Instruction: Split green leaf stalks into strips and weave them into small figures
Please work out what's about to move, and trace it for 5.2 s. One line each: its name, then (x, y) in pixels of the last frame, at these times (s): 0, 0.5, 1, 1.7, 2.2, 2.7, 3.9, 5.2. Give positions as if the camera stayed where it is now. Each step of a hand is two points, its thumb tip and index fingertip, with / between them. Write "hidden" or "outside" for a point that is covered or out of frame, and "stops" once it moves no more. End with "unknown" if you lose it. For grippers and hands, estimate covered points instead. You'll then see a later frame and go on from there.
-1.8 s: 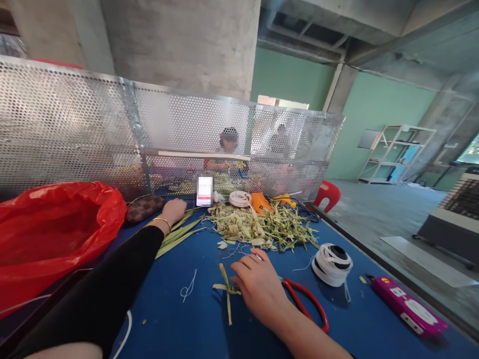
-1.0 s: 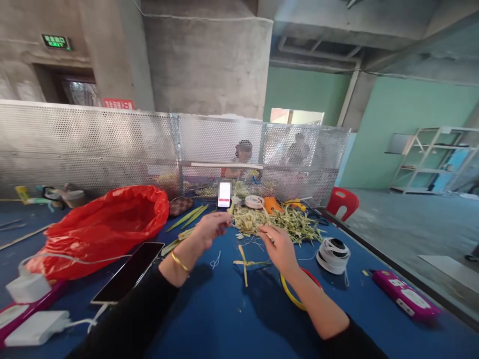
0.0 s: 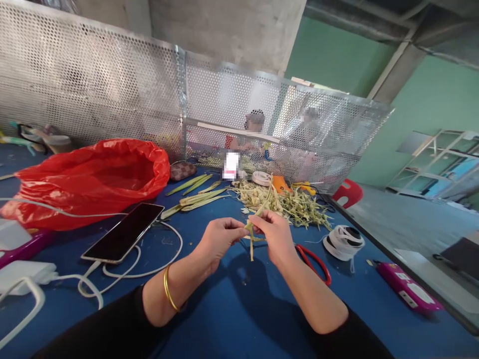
pale green leaf strip: (252, 223) (255, 222) (248, 231) (249, 228) (255, 222) (247, 231) (236, 201) (259, 191)
scissors with red and yellow handles: (304, 255) (304, 255) (304, 255) (304, 255) (304, 255) (304, 255) (293, 249) (282, 212)
left hand: (251, 232)/(246, 233) (250, 225)/(250, 230) (253, 232)/(249, 229) (258, 233)/(248, 236) (254, 230)/(249, 235) (256, 230)/(249, 233) (240, 204)/(236, 206) (263, 197)/(261, 196)
right hand: (250, 216)/(255, 221) (252, 218)/(257, 221) (249, 222)/(250, 225) (249, 225)/(252, 227) (261, 211)/(269, 218) (249, 221)/(259, 224) (312, 269)/(301, 241) (275, 215)/(275, 208)

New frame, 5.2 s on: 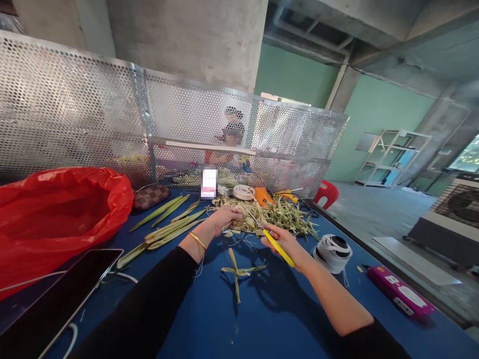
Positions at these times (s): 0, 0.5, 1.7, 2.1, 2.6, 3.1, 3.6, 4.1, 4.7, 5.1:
pale green leaf strip: (241, 211) (244, 213) (251, 205) (252, 207) (256, 209) (266, 216) (265, 225) (272, 220) (246, 209) (238, 195)
scissors with red and yellow handles: (268, 235) (270, 233) (279, 227) (277, 229) (280, 226) (281, 225) (291, 220) (291, 221) (290, 219) (282, 221)
left hand: (247, 218)/(245, 216) (250, 216)/(246, 215) (257, 207)/(255, 206) (255, 210)/(255, 210) (258, 207)/(255, 208) (269, 207)/(261, 207) (266, 220)/(270, 217) (272, 229)/(269, 226) (251, 207)/(247, 206) (243, 198)/(236, 197)
right hand: (261, 239)/(260, 229) (259, 235)/(262, 229) (271, 236)/(272, 223) (269, 236)/(267, 226) (268, 229)/(270, 224) (265, 231)/(272, 217) (277, 223)/(282, 211) (275, 224)/(281, 211) (276, 227)/(278, 213) (283, 228)/(283, 217)

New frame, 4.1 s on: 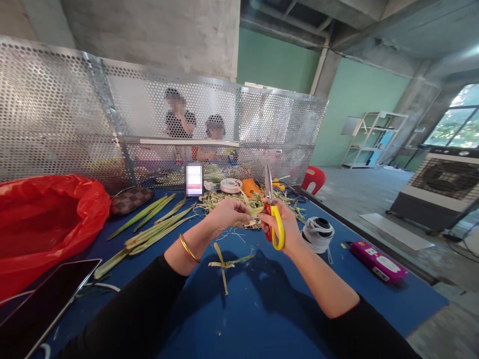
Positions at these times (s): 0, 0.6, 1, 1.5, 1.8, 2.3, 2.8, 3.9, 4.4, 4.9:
pale green leaf strip: (254, 211) (230, 203) (219, 190) (225, 233) (222, 272) (224, 279) (219, 286) (209, 240) (214, 212) (215, 217)
scissors with red and yellow handles: (272, 209) (270, 208) (267, 211) (260, 223) (272, 236) (272, 236) (272, 236) (266, 226) (266, 212) (251, 232)
left hand: (254, 220)/(251, 217) (234, 201)/(231, 200) (225, 193)/(218, 191) (234, 229)/(231, 232) (233, 260)/(233, 262) (234, 265)/(230, 268) (232, 267)/(222, 274) (219, 234)/(215, 233) (224, 208)/(220, 210) (221, 211)/(221, 212)
right hand: (257, 215)/(264, 201) (257, 218)/(260, 203) (268, 218)/(268, 207) (261, 222)/(261, 223) (230, 247)/(234, 255) (232, 247)/(236, 259) (233, 253)/(233, 263) (274, 233)/(270, 227) (268, 220)/(266, 208) (248, 242)/(247, 229)

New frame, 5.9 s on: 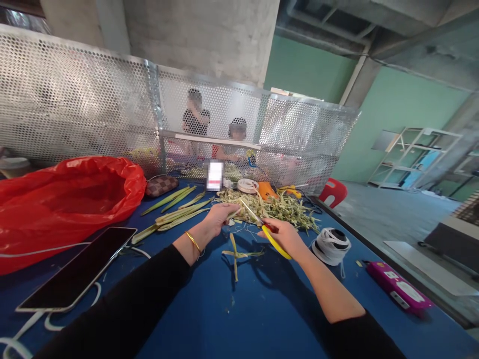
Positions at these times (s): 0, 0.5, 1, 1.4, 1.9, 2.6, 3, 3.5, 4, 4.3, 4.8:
pale green leaf strip: (235, 212) (244, 214) (219, 259) (223, 268) (227, 261) (232, 256) (218, 262) (231, 251) (237, 251) (233, 254) (229, 254)
scissors with red and yellow handles: (264, 226) (277, 227) (279, 234) stops
left hand: (243, 206)/(239, 210) (247, 210)/(245, 206) (224, 252)/(221, 252) (229, 259)/(221, 266) (230, 264)/(223, 270) (228, 268)/(229, 274) (216, 262)/(222, 264) (224, 262)/(226, 263) (231, 261)/(233, 266) (228, 264)/(223, 267) (219, 260)/(215, 267)
right hand: (260, 232)/(259, 227) (278, 228)/(278, 226) (223, 240)/(225, 244) (227, 249)/(230, 253) (230, 246)/(232, 251) (236, 240)/(238, 245) (225, 266)/(221, 271) (237, 239)/(239, 244) (241, 235)/(242, 238) (238, 240)/(239, 244) (239, 247)/(236, 247)

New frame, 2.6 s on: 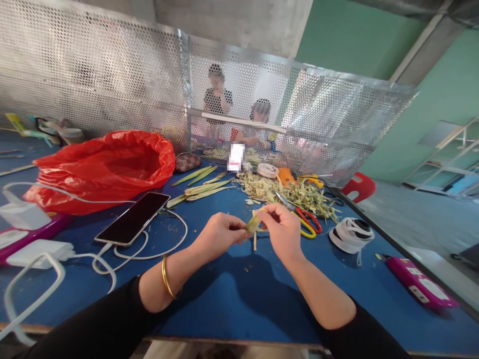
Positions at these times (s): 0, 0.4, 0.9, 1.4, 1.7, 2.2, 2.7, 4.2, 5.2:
pale green leaf strip: (253, 224) (241, 228) (253, 220) (258, 220) (254, 223) (251, 222) (246, 225) (245, 233) (244, 230)
left hand: (249, 234)/(249, 240) (237, 228)/(242, 231) (245, 229)/(246, 230) (253, 228)/(253, 233) (248, 230)/(244, 233) (241, 227)/(237, 232) (239, 234)/(248, 230) (251, 222)/(251, 230) (250, 223)/(245, 228)
right hand: (259, 211)/(259, 216) (248, 230)/(245, 234) (259, 210)/(261, 215) (265, 207)/(264, 210) (261, 211)/(261, 215) (262, 217)/(259, 216) (256, 222)/(253, 224) (252, 217)/(253, 223) (256, 209)/(249, 220)

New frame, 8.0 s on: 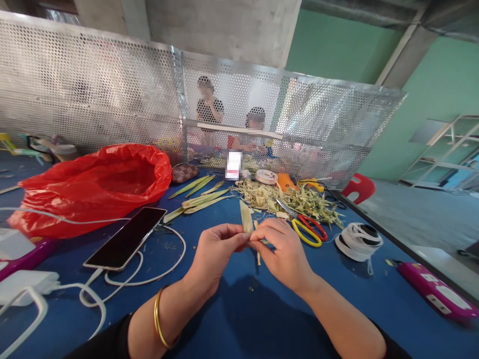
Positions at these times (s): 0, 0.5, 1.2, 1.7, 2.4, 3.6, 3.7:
pale green leaf strip: (246, 219) (252, 220) (258, 220) (258, 221) (251, 218) (242, 220) (243, 220)

